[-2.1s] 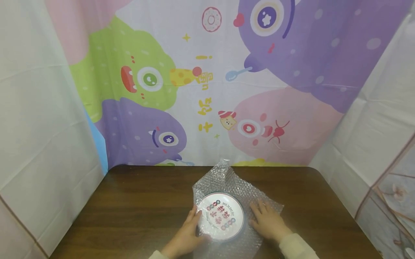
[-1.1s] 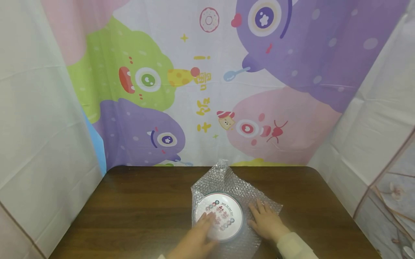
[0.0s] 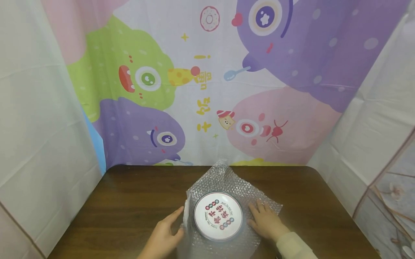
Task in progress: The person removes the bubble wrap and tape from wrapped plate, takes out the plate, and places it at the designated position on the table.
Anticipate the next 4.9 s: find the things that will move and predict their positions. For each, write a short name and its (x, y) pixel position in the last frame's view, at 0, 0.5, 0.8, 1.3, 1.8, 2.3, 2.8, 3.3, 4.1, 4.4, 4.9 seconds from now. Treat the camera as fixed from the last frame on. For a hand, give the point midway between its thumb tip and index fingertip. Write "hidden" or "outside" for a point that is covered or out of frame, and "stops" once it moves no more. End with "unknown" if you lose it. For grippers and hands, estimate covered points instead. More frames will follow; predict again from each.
clear bubble wrap sheet: (224, 213) (220, 213) (219, 214) (216, 215) (215, 215) stops
left hand: (183, 213) (174, 215) (170, 218) (160, 217) (155, 216) (158, 221) (158, 222) (159, 221) (182, 207) (194, 205) (198, 209)

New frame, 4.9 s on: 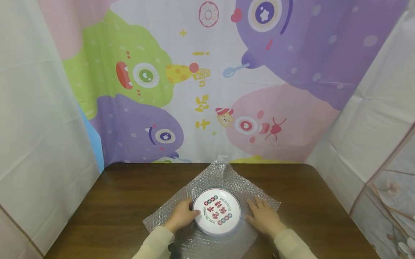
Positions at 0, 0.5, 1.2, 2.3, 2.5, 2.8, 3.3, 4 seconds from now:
white plate with red characters: (217, 212) (217, 211) (215, 211) (172, 200) (161, 199) (143, 198) (118, 207) (118, 216)
left hand: (197, 204) (194, 204) (191, 205) (149, 199) (138, 200) (119, 203) (96, 216) (95, 225)

